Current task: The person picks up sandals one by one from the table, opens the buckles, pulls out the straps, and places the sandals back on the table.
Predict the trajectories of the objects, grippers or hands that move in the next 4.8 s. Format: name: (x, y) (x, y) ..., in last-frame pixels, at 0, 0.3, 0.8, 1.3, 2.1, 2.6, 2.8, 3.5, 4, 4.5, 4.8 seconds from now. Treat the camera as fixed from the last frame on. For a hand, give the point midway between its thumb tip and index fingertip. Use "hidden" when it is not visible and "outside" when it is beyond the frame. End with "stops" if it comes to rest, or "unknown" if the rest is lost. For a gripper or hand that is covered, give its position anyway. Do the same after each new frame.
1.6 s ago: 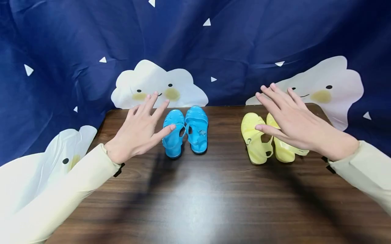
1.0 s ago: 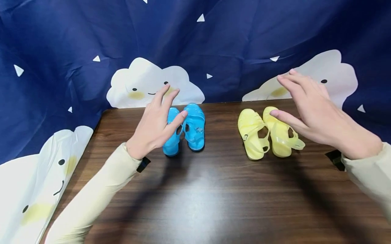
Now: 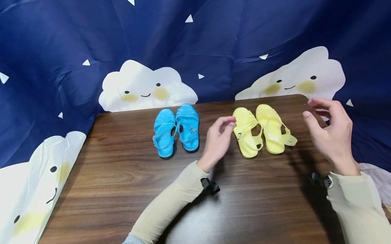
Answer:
yellow sandal: (272, 129) (272, 129) (272, 129) (272, 129) (270, 127) (270, 127) (270, 128) (271, 129) (277, 122) (279, 112) (273, 109)
left hand: (239, 120) (261, 128) (282, 135) (284, 133) (283, 134) (283, 135) (285, 136) (287, 139) (293, 140) (280, 129) (269, 123)
right hand: (313, 106) (310, 113) (300, 123) (293, 129) (289, 133) (288, 135) (287, 137) (288, 139) (296, 134) (291, 127) (287, 126)

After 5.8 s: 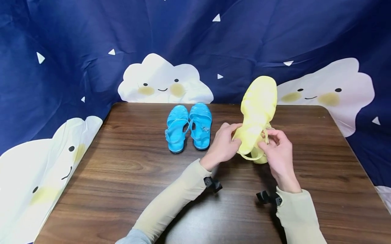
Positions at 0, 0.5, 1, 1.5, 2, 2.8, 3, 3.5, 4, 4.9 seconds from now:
yellow sandal: (256, 117) (240, 127) (231, 137) (228, 148) (226, 154) stops
left hand: (245, 131) (232, 141) (226, 149) (225, 157) (222, 164) (225, 164) (226, 163) (224, 154) (240, 165) (242, 167)
right hand: (265, 138) (251, 141) (245, 148) (242, 157) (240, 160) (240, 159) (242, 160) stops

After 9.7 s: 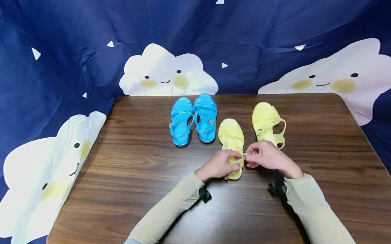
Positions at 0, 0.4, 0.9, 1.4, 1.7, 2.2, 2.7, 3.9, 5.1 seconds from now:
left hand: (244, 161) (244, 161) (244, 161) (246, 158) (246, 154) (244, 152) (245, 150) (244, 149) (247, 150)

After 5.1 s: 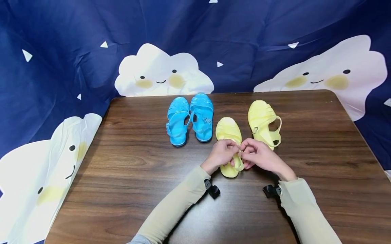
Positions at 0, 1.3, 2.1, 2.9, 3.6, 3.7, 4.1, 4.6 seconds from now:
left hand: (244, 149) (242, 147) (242, 148) (243, 155) (233, 145) (230, 143) (231, 147) (234, 149)
right hand: (245, 154) (244, 154) (243, 157) (252, 158) (250, 154) (250, 154) (247, 160) (245, 159)

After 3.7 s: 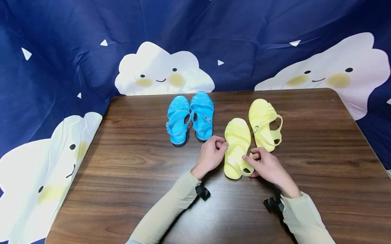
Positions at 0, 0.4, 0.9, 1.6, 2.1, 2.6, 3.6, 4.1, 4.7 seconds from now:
yellow sandal: (236, 148) (236, 148) (236, 150) (234, 145) (235, 139) (246, 133) (285, 122) (296, 127) (304, 130)
left hand: (230, 142) (232, 146) (235, 148) (232, 146) (233, 142) (244, 138) (275, 145) (288, 152) (301, 156)
right hand: (251, 153) (248, 159) (245, 158) (246, 151) (249, 148) (259, 143) (296, 137) (309, 140) (315, 142)

